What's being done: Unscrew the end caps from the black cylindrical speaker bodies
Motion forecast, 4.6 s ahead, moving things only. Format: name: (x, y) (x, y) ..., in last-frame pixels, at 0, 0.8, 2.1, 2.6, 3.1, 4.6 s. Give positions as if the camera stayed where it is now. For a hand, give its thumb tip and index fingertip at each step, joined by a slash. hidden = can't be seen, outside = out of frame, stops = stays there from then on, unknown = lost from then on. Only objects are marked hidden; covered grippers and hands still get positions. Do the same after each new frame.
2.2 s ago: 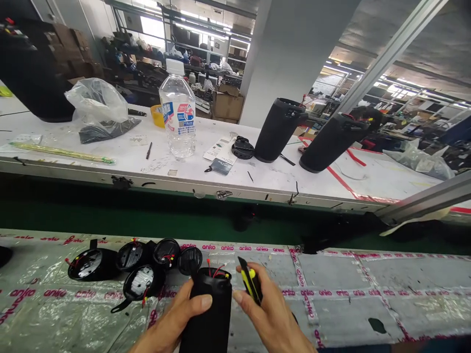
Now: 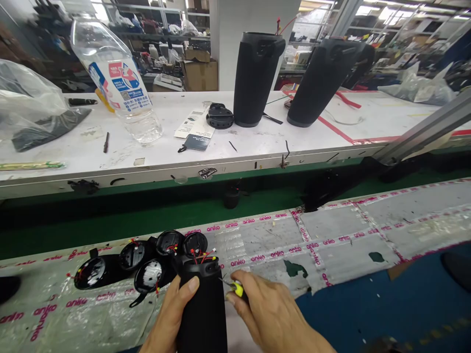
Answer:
yellow and black utility knife: (241, 291) (239, 294) (240, 281) (239, 283) (242, 288) (245, 278)
left hand: (196, 274)/(205, 267) (212, 288)/(211, 261) (203, 277)/(210, 259) (211, 281)/(199, 251) (219, 285)/(197, 254) (197, 264)/(210, 264)
right hand: (233, 292)/(233, 281) (245, 293)/(242, 291) (246, 285)/(236, 279) (256, 285)/(241, 281) (261, 292)/(246, 281) (237, 281)/(233, 277)

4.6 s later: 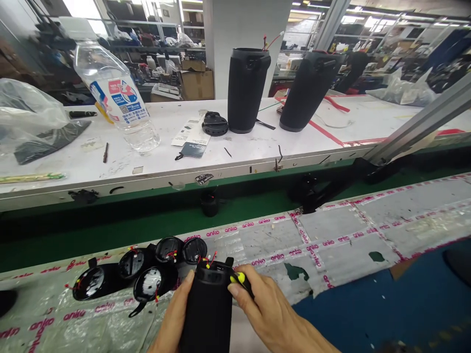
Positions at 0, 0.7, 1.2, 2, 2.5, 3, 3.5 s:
yellow and black utility knife: (242, 281) (239, 292) (240, 292) (234, 289) (244, 289) (240, 290) (247, 279)
left hand: (196, 268)/(209, 268) (207, 290)/(211, 264) (212, 299)/(211, 263) (212, 294)/(213, 267) (206, 292)/(210, 265) (206, 292)/(209, 264) (208, 286)/(201, 263)
right hand: (234, 284)/(231, 280) (242, 294)/(237, 289) (248, 292)/(244, 293) (237, 293)/(236, 293) (244, 293)/(239, 289) (243, 292)/(239, 289) (263, 279)/(244, 269)

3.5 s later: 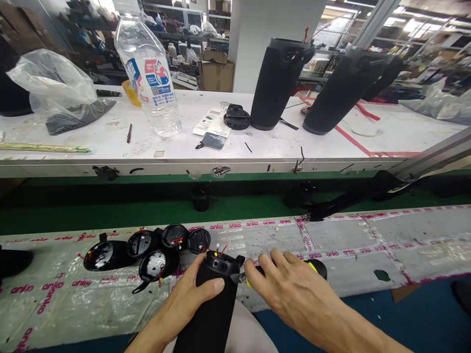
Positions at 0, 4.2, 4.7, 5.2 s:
black cylindrical speaker body: (210, 305) hidden hidden (232, 292)
yellow and black utility knife: (254, 276) hidden hidden (265, 292)

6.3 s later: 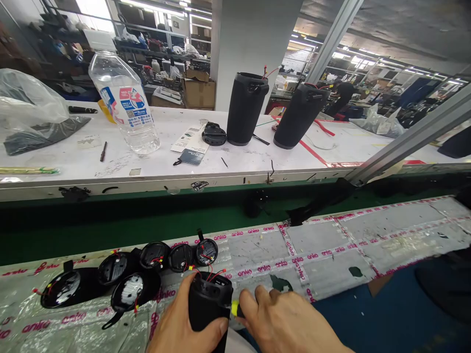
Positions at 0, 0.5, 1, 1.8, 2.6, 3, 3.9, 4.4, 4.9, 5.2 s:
yellow and black utility knife: (238, 310) (235, 304) (234, 308) (232, 299) (231, 303) (245, 285) hidden hidden (242, 304) (237, 305)
left hand: (215, 313)/(199, 274) (216, 308)/(202, 272) (214, 310)/(197, 271) (217, 304)/(201, 269) (214, 316)/(198, 272) (214, 304)/(198, 270) unknown
right hand: (248, 309)/(250, 310) (236, 312)/(241, 304) (239, 314)/(243, 310) (234, 308)/(239, 305) (235, 312)/(239, 308) (237, 289)/(237, 288) unknown

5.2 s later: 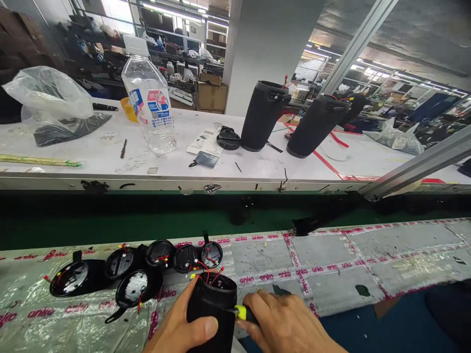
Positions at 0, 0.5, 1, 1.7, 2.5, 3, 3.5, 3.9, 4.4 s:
black cylindrical speaker body: (210, 316) (212, 319) (210, 317) (208, 321) (209, 323) (209, 320) (204, 320) (206, 325) (206, 325)
yellow and black utility knife: (244, 313) (243, 313) (240, 311) (240, 310) (245, 305) (240, 286) (249, 299) (243, 309) (241, 313)
left hand: (213, 318)/(218, 275) (219, 318)/(215, 274) (224, 312)/(215, 273) (223, 312)/(212, 272) (223, 307)/(214, 275) (205, 304)/(192, 265) (206, 305)/(209, 277) (211, 309)/(211, 276) (214, 312)/(208, 278)
right hand: (241, 321)/(249, 314) (241, 323)/(249, 316) (241, 316)/(243, 308) (239, 310)/(242, 308) (241, 304)/(245, 305) (226, 293)/(229, 296) (244, 305)/(239, 295) (246, 313)/(247, 309) (243, 321)/(248, 315)

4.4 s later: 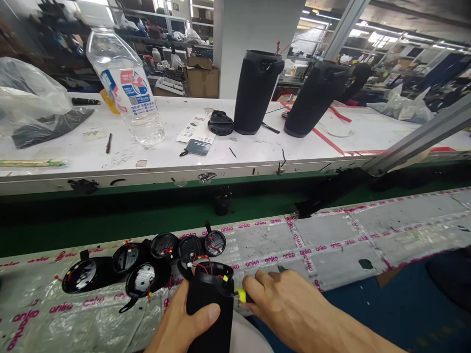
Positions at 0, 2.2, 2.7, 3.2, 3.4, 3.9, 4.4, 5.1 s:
black cylindrical speaker body: (210, 310) hidden (199, 304) (199, 305) (196, 301) (196, 305) (204, 303) (203, 304)
yellow and black utility knife: (244, 296) (229, 293) (224, 293) (225, 291) (223, 294) (240, 278) (235, 286) (235, 283)
right hand: (247, 302)/(251, 297) (233, 302)/(230, 297) (226, 301)/(223, 294) (226, 295)/(227, 296) (221, 297)/(225, 299) (232, 289)/(227, 280) (228, 293)/(229, 275) (228, 287)/(220, 277)

